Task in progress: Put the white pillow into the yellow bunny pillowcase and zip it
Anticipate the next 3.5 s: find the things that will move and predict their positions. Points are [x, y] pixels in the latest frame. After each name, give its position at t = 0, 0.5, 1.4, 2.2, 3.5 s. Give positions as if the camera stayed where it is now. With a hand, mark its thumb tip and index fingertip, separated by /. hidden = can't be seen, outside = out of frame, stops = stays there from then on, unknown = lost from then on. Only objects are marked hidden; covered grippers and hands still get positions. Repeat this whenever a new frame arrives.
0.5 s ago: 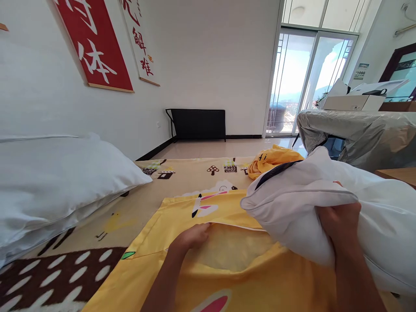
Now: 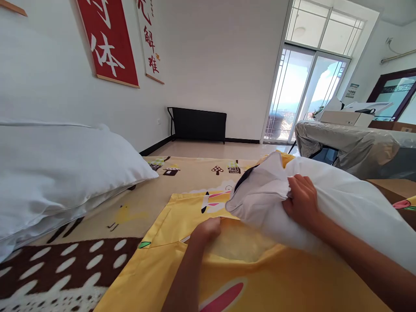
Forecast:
white pillow: [322, 208] [306, 231] [312, 232] [318, 233] [314, 227]
yellow bunny pillowcase: [218, 262] [205, 269] [189, 257] [186, 260] [232, 275]
left hand: [225, 229]/[222, 226] [207, 232]/[214, 235] [227, 217]/[223, 216] [227, 208]/[224, 212] [233, 210]/[239, 212]
right hand: [287, 190]/[284, 192] [253, 224]/[246, 218] [250, 268]/[243, 257] [252, 266]/[245, 255] [241, 219]/[238, 218]

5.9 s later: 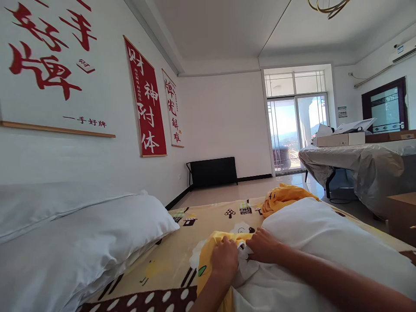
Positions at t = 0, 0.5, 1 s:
white pillow: [318, 251] [321, 259] [324, 266]
yellow bunny pillowcase: [218, 264] [225, 257] [233, 266]
left hand: [229, 249]/[232, 248] [256, 229]/[258, 225] [235, 252]/[234, 246]

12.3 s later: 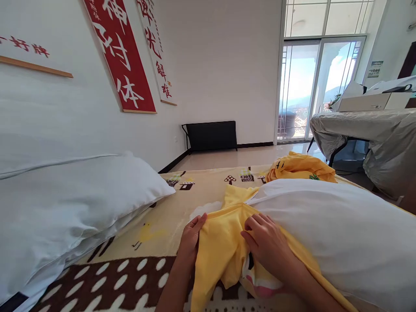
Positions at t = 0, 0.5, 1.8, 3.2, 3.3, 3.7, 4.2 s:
yellow bunny pillowcase: [244, 247] [252, 256] [268, 265] [271, 262] [270, 262] [275, 263] [270, 267]
left hand: [210, 215]/[210, 221] [224, 224]/[224, 235] [195, 228]/[199, 235] [221, 231]/[223, 225] [221, 232]/[224, 227] [219, 231]/[222, 218] [216, 227]/[222, 225]
right hand: [244, 233]/[246, 237] [254, 223]/[256, 230] [228, 237]/[233, 234] [239, 216]/[234, 219] [240, 215]/[238, 220] [240, 215]/[237, 214] [233, 204]/[233, 207]

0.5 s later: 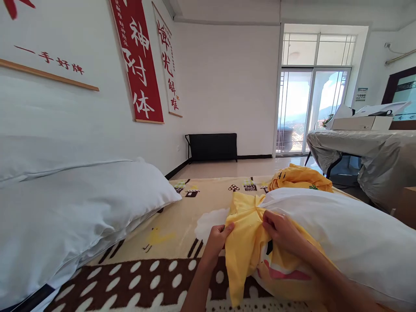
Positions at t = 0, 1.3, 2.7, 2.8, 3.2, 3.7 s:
yellow bunny pillowcase: [263, 251] [276, 263] [280, 256] [279, 256] [284, 256] [279, 262]
left hand: [237, 223]/[236, 234] [212, 225]/[214, 233] [235, 228]/[235, 225] [235, 229]/[236, 226] [234, 228]/[234, 219] [229, 227]/[233, 226]
right hand: [264, 222]/[266, 228] [238, 238]/[243, 236] [250, 217]/[245, 219] [251, 215]/[249, 220] [251, 215]/[248, 215] [244, 206]/[243, 209]

